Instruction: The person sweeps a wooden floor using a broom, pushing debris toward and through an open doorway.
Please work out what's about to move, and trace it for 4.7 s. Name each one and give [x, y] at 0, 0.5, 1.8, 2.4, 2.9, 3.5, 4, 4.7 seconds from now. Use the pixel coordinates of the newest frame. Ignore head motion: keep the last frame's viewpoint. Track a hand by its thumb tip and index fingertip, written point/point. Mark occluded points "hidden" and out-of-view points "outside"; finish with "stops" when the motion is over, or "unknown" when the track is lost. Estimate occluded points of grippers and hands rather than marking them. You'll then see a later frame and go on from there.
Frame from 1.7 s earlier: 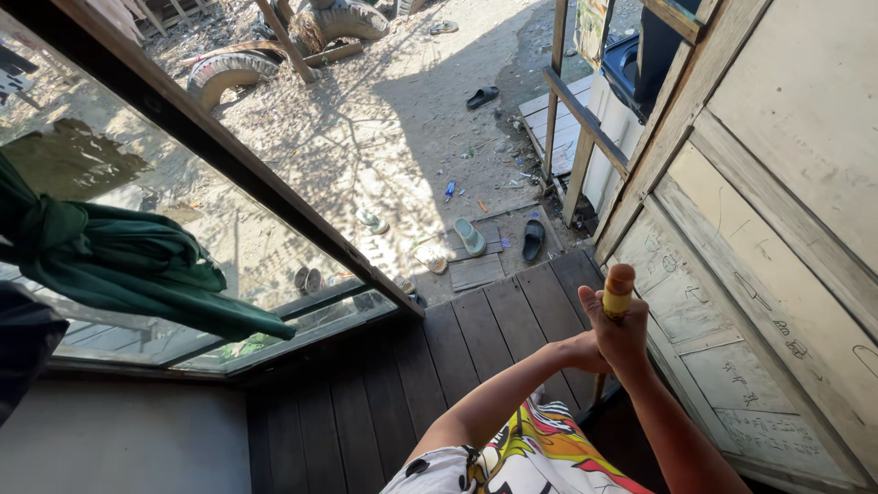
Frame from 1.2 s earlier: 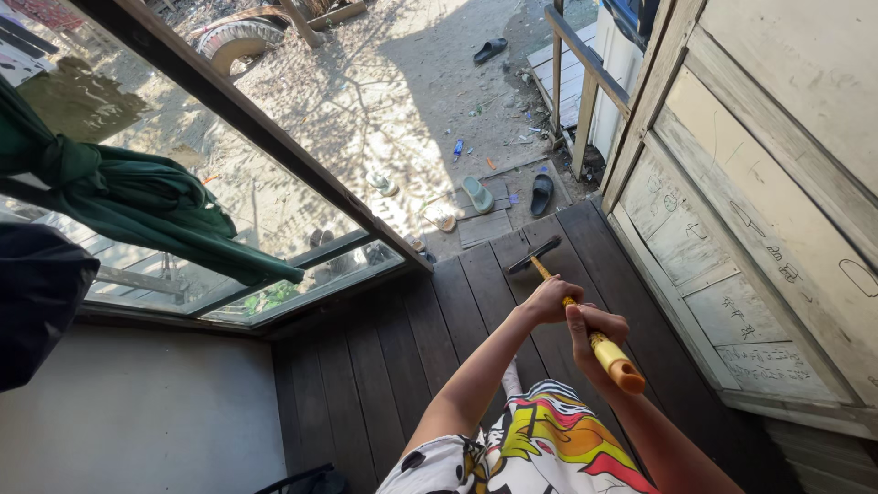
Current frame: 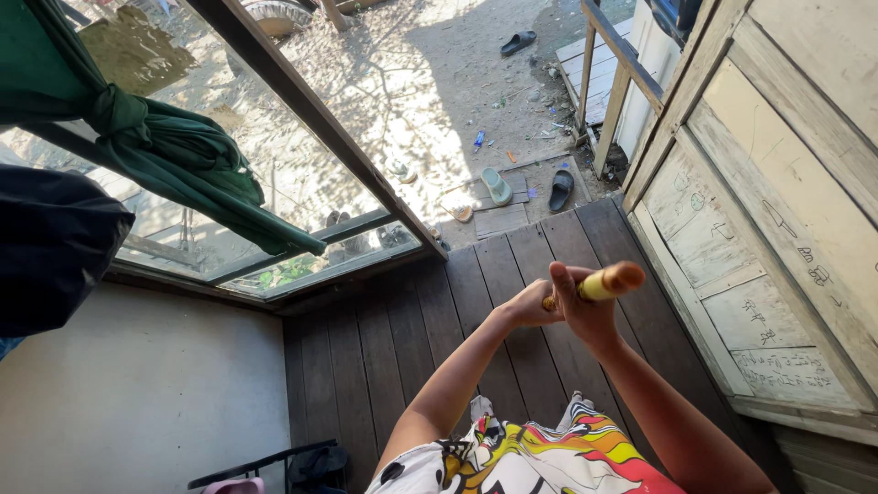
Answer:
yellow-handled broom with black head: [550, 302] [527, 298] [480, 336] [424, 341] [412, 314] [433, 287] [448, 261] [507, 302]
left hand: [567, 315]/[559, 309] [540, 297]/[538, 288] [502, 333]/[495, 341] [460, 339]/[458, 339] [441, 312]/[440, 314] [465, 294]/[467, 293] [483, 261]/[466, 267] [542, 324]/[540, 316]
right hand: [557, 271]/[562, 301] [527, 288]/[537, 311] [474, 300]/[484, 328] [393, 344]/[407, 365] [379, 309]/[388, 329] [441, 253]/[443, 281] [456, 272]/[452, 292] [513, 287]/[520, 319]

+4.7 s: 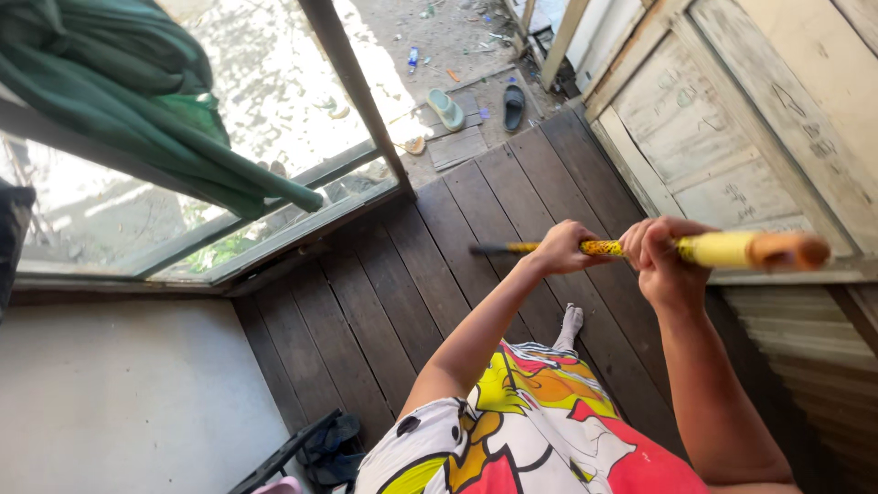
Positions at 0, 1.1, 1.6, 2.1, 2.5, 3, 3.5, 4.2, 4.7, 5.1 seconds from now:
yellow-handled broom with black head: [590, 247] [762, 379] outside [820, 339] [793, 258] [766, 228] [716, 322] [675, 436] [692, 491] [654, 490]
left hand: [610, 260]/[597, 252] [726, 377]/[721, 365] [829, 445]/[830, 434] [782, 347]/[777, 339] [780, 282]/[798, 266] [747, 227]/[737, 219] [699, 306]/[688, 313] [653, 395]/[646, 400] [673, 436]/[651, 446] [619, 428]/[611, 437]
right hand: [659, 232]/[652, 264] [854, 411]/[844, 434] outside outside [843, 213]/[847, 234] [853, 212]/[850, 233] [764, 323]/[766, 332] [726, 474]/[731, 479] outside outside

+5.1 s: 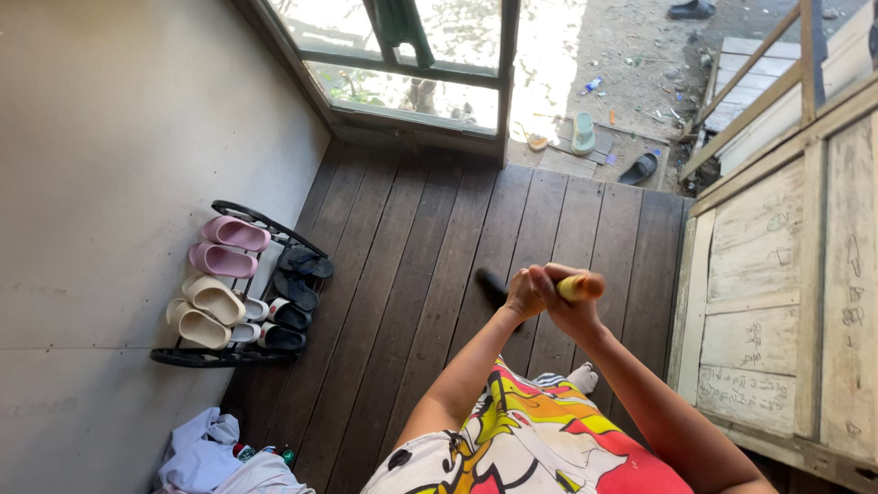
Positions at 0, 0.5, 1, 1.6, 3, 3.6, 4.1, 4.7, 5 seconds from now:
yellow-handled broom with black head: [551, 290] [499, 267] [506, 232] [542, 176] [492, 123] [527, 102] [525, 126] [495, 141] [520, 125]
left hand: [556, 282]/[544, 288] [523, 273]/[513, 273] [527, 241]/[522, 239] [555, 185]/[551, 186] [506, 135]/[499, 146] [541, 126]/[536, 133] [543, 149]/[535, 151] [501, 165]/[502, 166] [536, 150]/[533, 151]
right hand: [533, 274]/[541, 293] [507, 250]/[526, 278] [471, 232]/[499, 242] [522, 157]/[529, 166] [519, 78]/[512, 104] [548, 42]/[544, 78] [522, 80]/[523, 105] [511, 86]/[508, 115] [495, 74]/[504, 99]

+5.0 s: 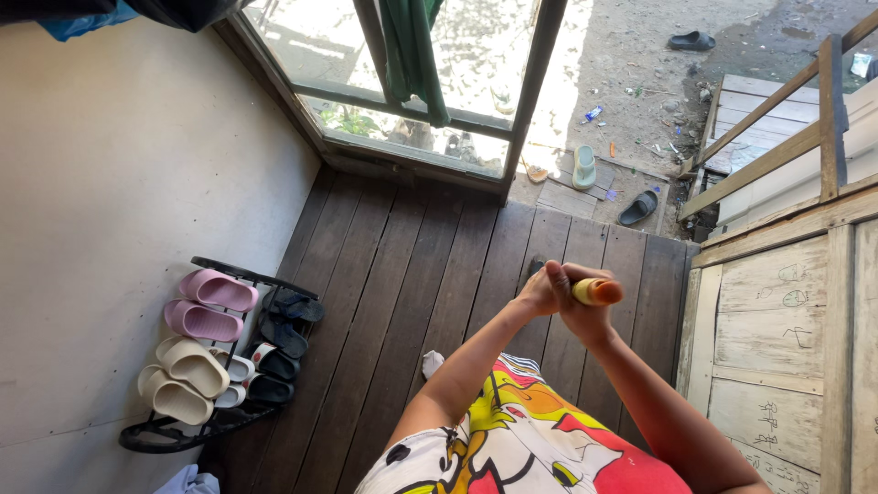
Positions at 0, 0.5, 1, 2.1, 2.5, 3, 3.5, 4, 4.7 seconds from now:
yellow-handled broom with black head: [565, 284] [494, 278] [514, 283] [417, 272] [450, 256] [457, 242] [557, 208] [575, 207] [658, 182]
left hand: [576, 288]/[572, 284] [497, 280]/[500, 281] [530, 282]/[524, 285] [437, 264]/[430, 275] [474, 268]/[469, 267] [467, 245]/[464, 250] [564, 216]/[555, 227] [573, 221]/[572, 222] [654, 219]/[640, 214]
right hand: [547, 264]/[556, 286] [525, 265]/[524, 282] [518, 269]/[518, 283] [415, 275]/[423, 290] [422, 252]/[433, 266] [468, 241]/[469, 258] [627, 189]/[620, 218] [624, 179]/[627, 207] [705, 119]/[694, 144]

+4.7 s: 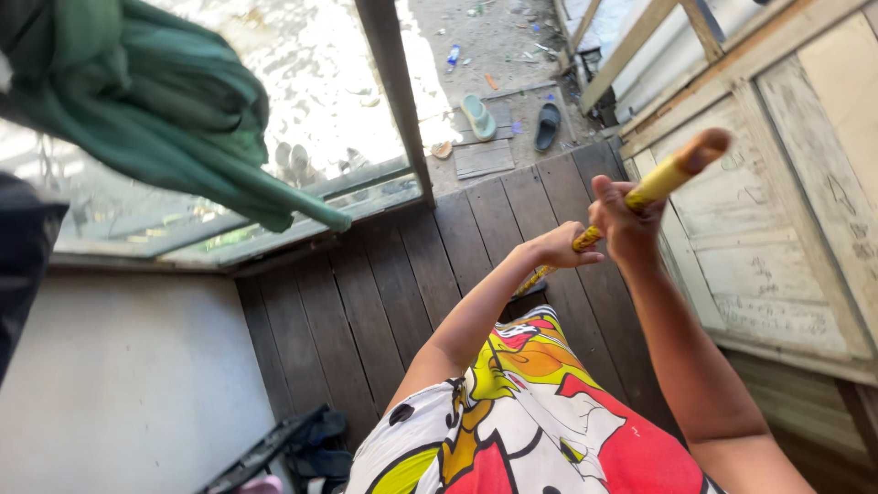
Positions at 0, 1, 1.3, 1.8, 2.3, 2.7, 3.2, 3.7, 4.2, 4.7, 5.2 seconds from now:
yellow-handled broom with black head: [586, 240] [611, 289] [621, 314] [687, 382] [763, 453] [765, 420] [820, 341] [730, 207] [747, 178] [744, 164] [711, 159]
left hand: [599, 261]/[582, 255] [609, 309]/[612, 300] [622, 313]/[615, 308] [664, 385]/[666, 375] [731, 445]/[736, 437] [737, 419]/[735, 408] [805, 366]/[820, 357] [718, 222]/[700, 221] [723, 212]/[723, 203] [729, 186]/[708, 187] [696, 178]/[678, 177]
right hand: [603, 185]/[605, 212] [635, 274]/[624, 304] [659, 341]/[641, 353] [751, 394]/[722, 421] [868, 482]/outside [857, 465]/[816, 477] outside/[874, 326] [805, 195]/[776, 222] [813, 123]/[790, 161] [843, 156]/[808, 194] [789, 150]/[759, 182]

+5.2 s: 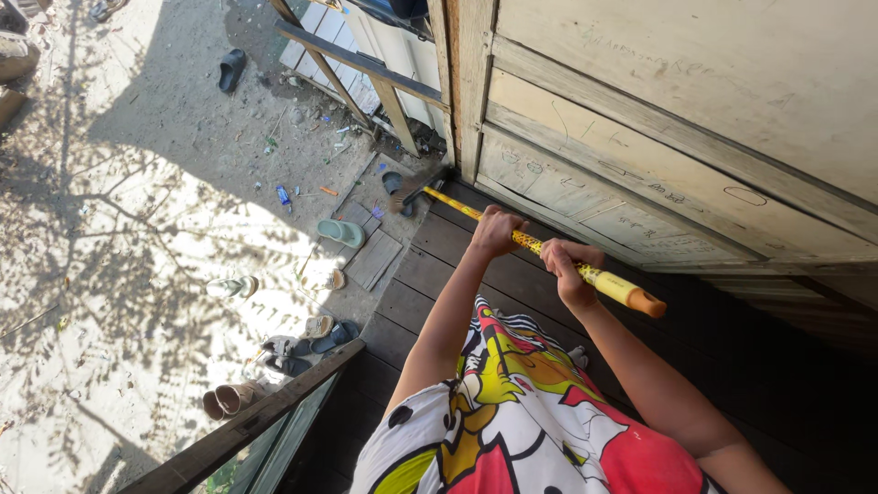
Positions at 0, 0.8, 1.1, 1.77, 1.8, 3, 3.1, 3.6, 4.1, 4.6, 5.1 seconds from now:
yellow-handled broom with black head: [521, 239] [554, 264] [606, 311] [613, 424] [609, 425] outside outside outside outside outside outside
left hand: [528, 231]/[516, 239] [561, 251]/[555, 257] [609, 291]/[598, 296] [622, 394]/[608, 393] [617, 390]/[602, 392] [550, 474]/[553, 466] [543, 482]/[540, 470] [528, 485]/[514, 481] outside outside outside
right hand: [557, 242]/[562, 271] [587, 270]/[594, 299] [682, 335]/[683, 367] [653, 478]/[664, 489] [647, 483]/outside outside outside outside outside outside outside

